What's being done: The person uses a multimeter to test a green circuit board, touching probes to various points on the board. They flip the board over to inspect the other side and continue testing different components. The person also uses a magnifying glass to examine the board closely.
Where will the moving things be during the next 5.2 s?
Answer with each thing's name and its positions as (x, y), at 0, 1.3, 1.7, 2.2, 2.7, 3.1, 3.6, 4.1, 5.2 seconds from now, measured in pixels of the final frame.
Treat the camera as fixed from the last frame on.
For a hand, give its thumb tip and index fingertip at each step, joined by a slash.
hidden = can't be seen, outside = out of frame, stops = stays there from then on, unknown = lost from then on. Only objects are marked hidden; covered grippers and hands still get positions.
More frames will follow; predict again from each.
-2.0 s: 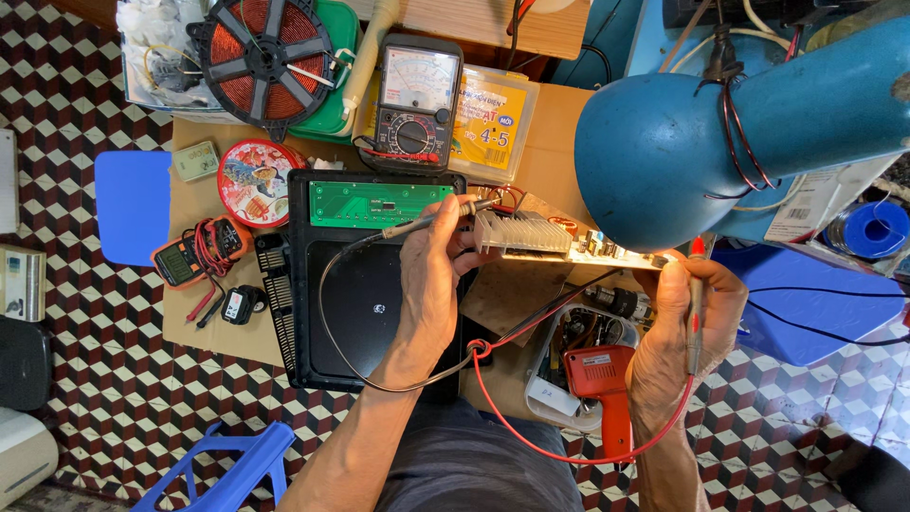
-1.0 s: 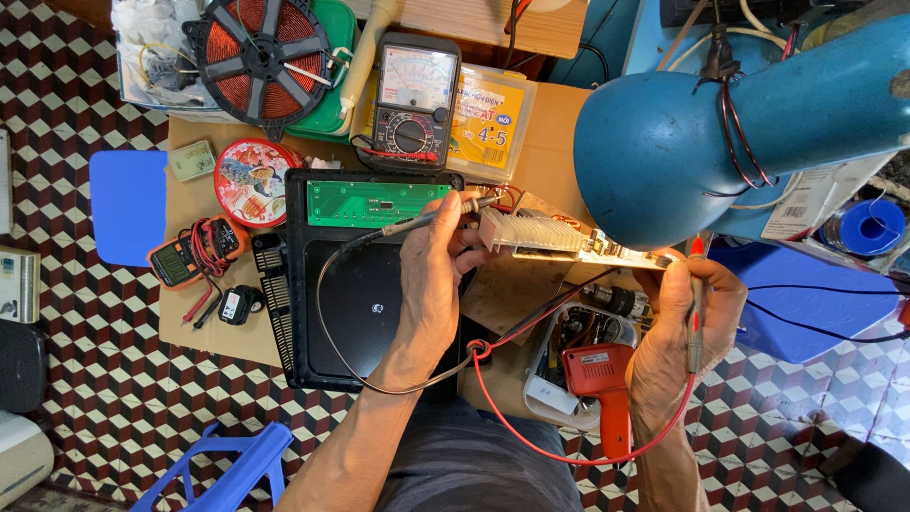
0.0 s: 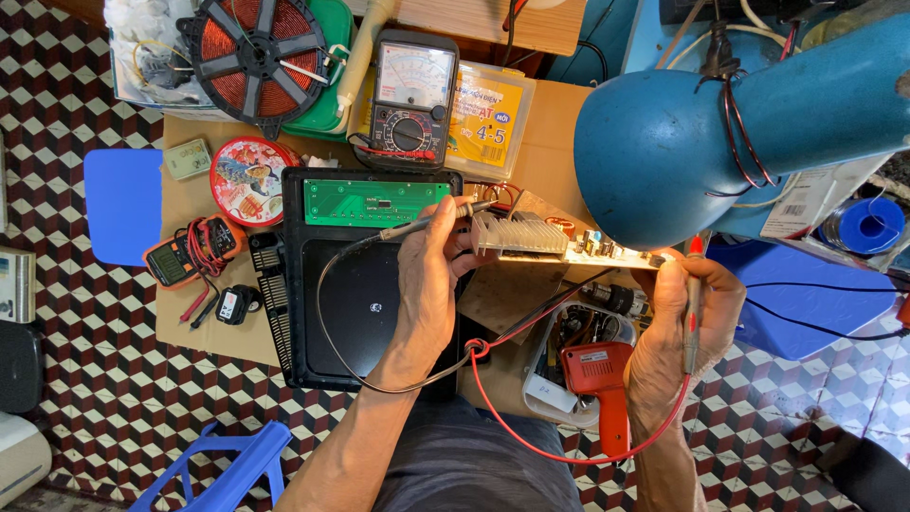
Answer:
circuit board with heatsink: (564, 245) (555, 249) (555, 249) (549, 251) (543, 258) (544, 260) (549, 250) (553, 245) (549, 251)
multimeter probe with black lead: (431, 220) (432, 225) (432, 224) (436, 223) (446, 228) (449, 220) (452, 193) (447, 188) (466, 195)
multimeter probe with red lead: (692, 306) (687, 312) (689, 312) (677, 318) (653, 334) (626, 348) (602, 351) (619, 352) (601, 358)
left hand: (443, 202)/(470, 200) (443, 208)/(469, 210) (441, 209)/(470, 209) (439, 212)/(469, 212) (446, 219)/(475, 215) (459, 212)/(482, 205) (485, 183)/(507, 183) (481, 177)/(503, 173) (490, 184)/(514, 182)
right hand: (672, 271)/(684, 267) (659, 277)/(683, 269) (660, 279)/(686, 272) (643, 284)/(675, 278) (609, 308)/(651, 298) (578, 324)/(620, 317) (556, 322)/(599, 315) (576, 325)/(615, 319) (560, 333)/(600, 323)

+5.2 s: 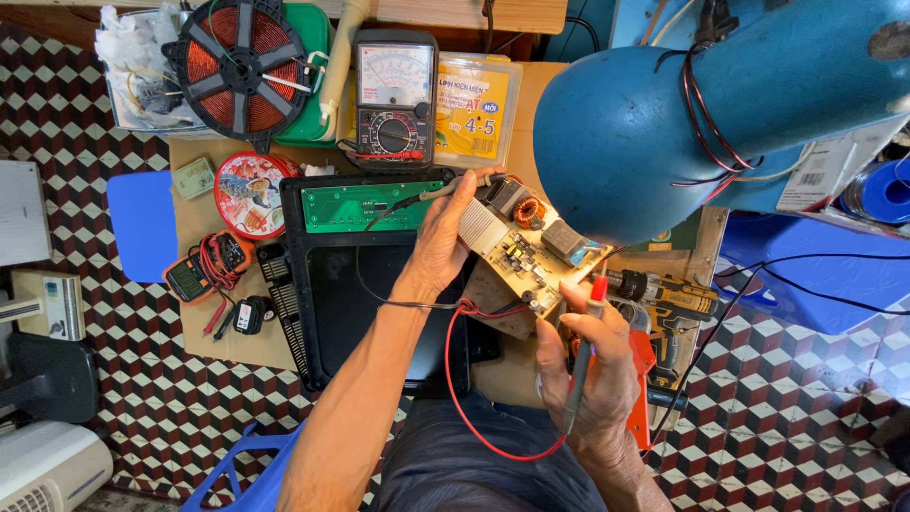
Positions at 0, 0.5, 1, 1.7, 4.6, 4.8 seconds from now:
circuit board with heatsink: (529, 243) (532, 247) (532, 251) (536, 250) (550, 194) (550, 199)
multimeter probe with black lead: (445, 191) (429, 229) (436, 243) (448, 254) (441, 207) (438, 210)
multimeter probe with red lead: (584, 351) (627, 313) (623, 308) (623, 303) (639, 261) (639, 261)
black magnifying glass with stand: hidden hidden hidden hidden outside (878, 271)
left hand: (466, 177)/(495, 173) (454, 213)/(462, 192) (466, 225)/(476, 202) (485, 233)/(489, 202) (471, 189)/(476, 161) (467, 193)/(476, 165)
right hand: (542, 327)/(580, 316) (588, 288)/(626, 271) (586, 278)/(622, 262) (588, 272)/(622, 256) outside (810, 358)/(810, 329)

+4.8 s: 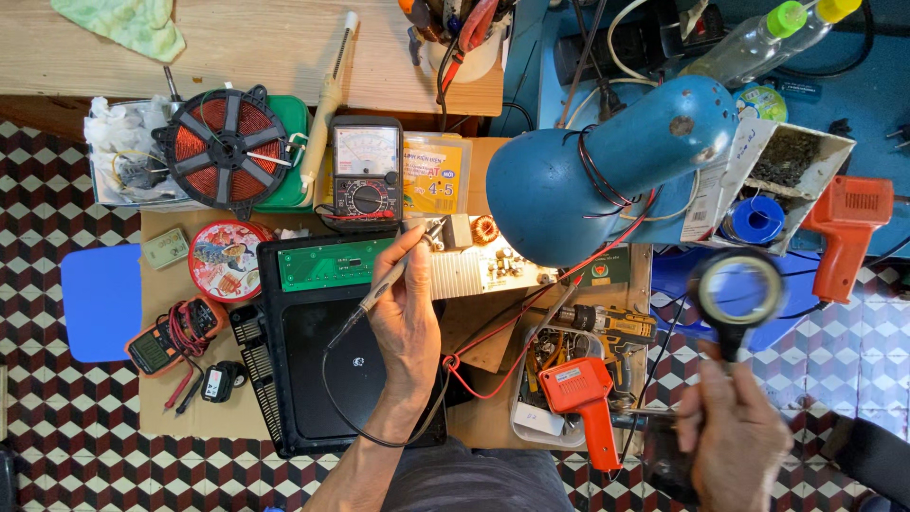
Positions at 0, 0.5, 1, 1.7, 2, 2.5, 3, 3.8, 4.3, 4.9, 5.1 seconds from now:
circuit board with heatsink: (483, 257) (471, 262) (467, 262) (461, 263) stops
black magnifying glass with stand: (737, 299) (527, 296) (520, 285) (518, 282) (517, 284) (515, 284) (517, 284) stops
left hand: (417, 256)/(423, 234) (417, 263)/(421, 243) (417, 265)/(420, 243) (421, 263)/(422, 242) (421, 265)/(424, 242) (420, 262)/(424, 242) (422, 264)/(423, 243) (417, 271)/(423, 248) stops
right hand: (707, 374)/(704, 350) (540, 370)/(537, 342) (535, 352)/(530, 329) (532, 350)/(528, 325) (529, 352)/(527, 326) (527, 351)/(525, 326) (528, 352)/(526, 329) stops

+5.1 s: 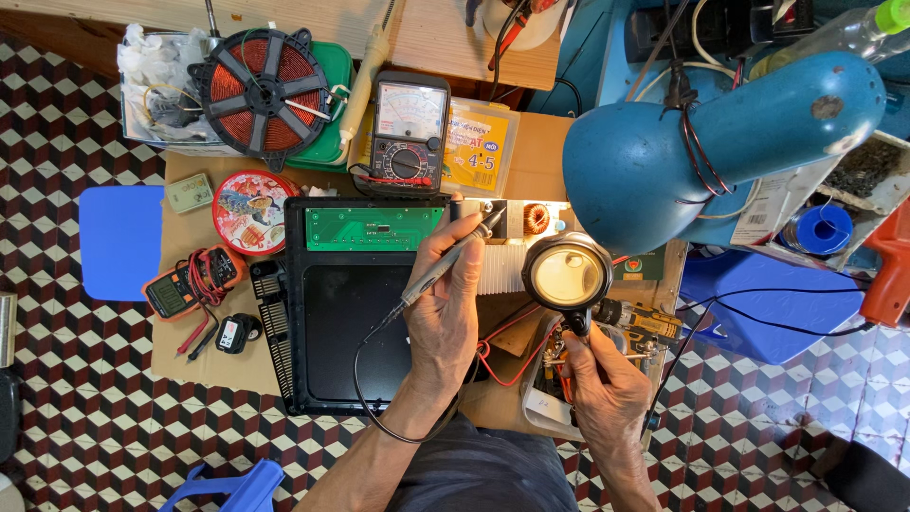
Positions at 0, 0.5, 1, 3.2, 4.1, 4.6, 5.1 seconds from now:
circuit board with heatsink: (516, 247) (519, 248) (501, 254) (526, 276) (544, 283) (563, 280) (566, 277)
multimeter probe with black lead: (444, 265) (418, 264) (406, 246) (438, 263) (445, 272) (453, 273) (456, 273)
multimeter probe with red lead: hidden hidden (611, 293) (611, 293) (599, 346) (731, 391) (710, 355)
black magnifying glass with stand: (567, 279) (561, 298) outside hidden hidden hidden hidden
left hand: (473, 253)/(479, 228) (450, 242)/(452, 218) (422, 235)/(425, 220) (441, 253)/(459, 236) (456, 261)/(472, 243) (473, 260)/(485, 241) (472, 257)/(490, 240)
right hand: (570, 346)/(574, 319) (581, 362)/(580, 347) outside (839, 351)/(788, 353) (610, 354)/(607, 336) (713, 375)/(721, 357) (665, 330)/(673, 313)

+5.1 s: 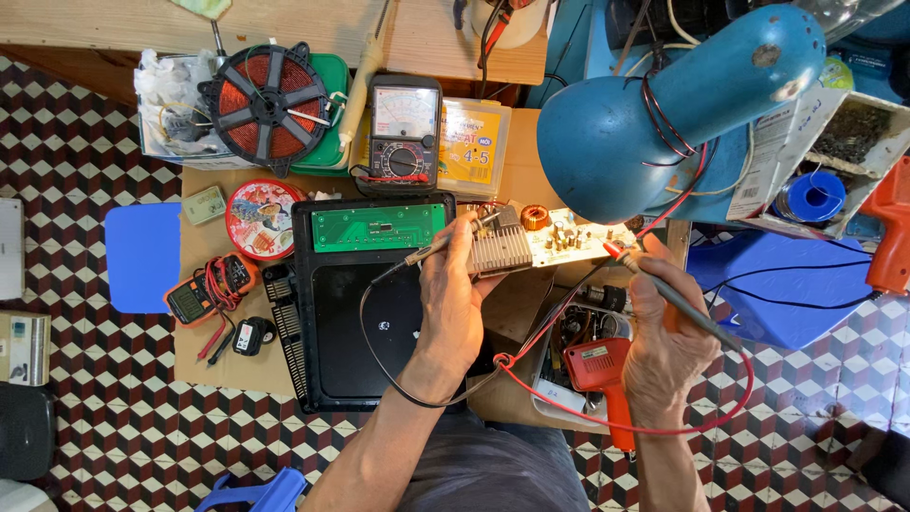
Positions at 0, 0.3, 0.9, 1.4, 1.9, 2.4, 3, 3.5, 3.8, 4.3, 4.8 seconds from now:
circuit board with heatsink: (542, 239) (538, 229) (555, 238) (539, 227) (517, 219) (514, 231) (507, 230) stops
multimeter probe with black lead: (444, 243) (441, 228) (482, 265) (440, 236) (441, 196) (456, 182) stops
multimeter probe with red lead: (671, 294) (673, 272) (674, 261) (654, 259) (655, 255) (648, 254) (639, 239) stops
left hand: (456, 226)/(474, 214) (458, 214)/(473, 205) (504, 258)/(511, 240) (457, 226)/(461, 205) (447, 177)/(475, 170) (466, 160)/(491, 157) (473, 164)/(494, 167) stops
right hand: (633, 279)/(641, 263) (642, 261)/(641, 251) (660, 260)/(655, 256) (632, 267)/(630, 255) (622, 268)/(618, 258) (599, 263)/(604, 253) (591, 248)/(592, 235) stops

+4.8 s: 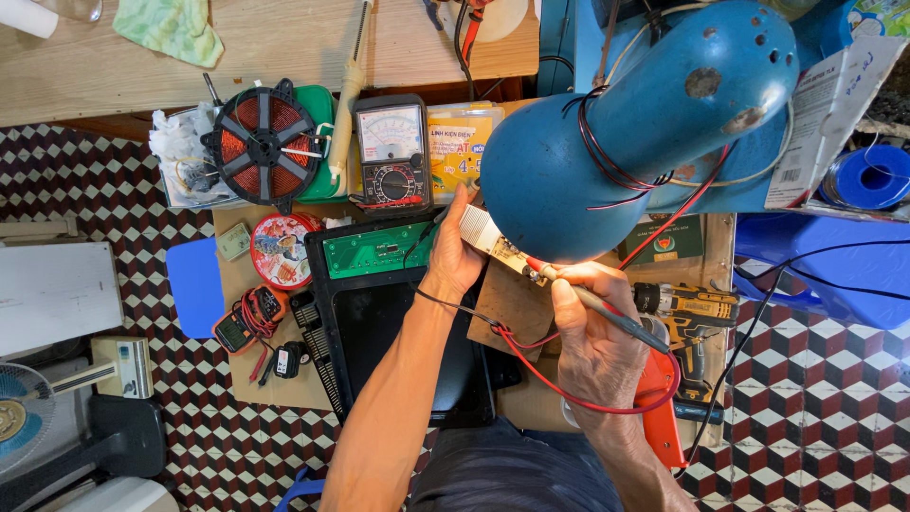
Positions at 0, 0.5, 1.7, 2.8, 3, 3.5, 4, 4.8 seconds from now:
circuit board with heatsink: (503, 249) (506, 247) (507, 244) (524, 279) (524, 286) (529, 293) (526, 301) (528, 304)
multimeter probe with black lead: (442, 213) (442, 213) (441, 211) (419, 234) (420, 243) (422, 257) (417, 268) (426, 280)
multimeter probe with red lead: (594, 303) (597, 299) (605, 299) (612, 346) (625, 349) (641, 335) (638, 315) (611, 285)
left hand: (459, 186)/(486, 182) (464, 183)/(484, 185) (466, 184)/(484, 186) (435, 221)/(448, 213) (436, 233)/(459, 227) (434, 248)/(472, 240) (415, 255)/(462, 257) (418, 267)/(455, 270)
right hand: (562, 291)/(564, 278) (553, 284)/(557, 270) (559, 285)/(567, 268) (587, 340)/(592, 306) (598, 333)/(596, 302) (601, 330)/(615, 301) (600, 308)/(607, 288) (576, 286)/(574, 288)

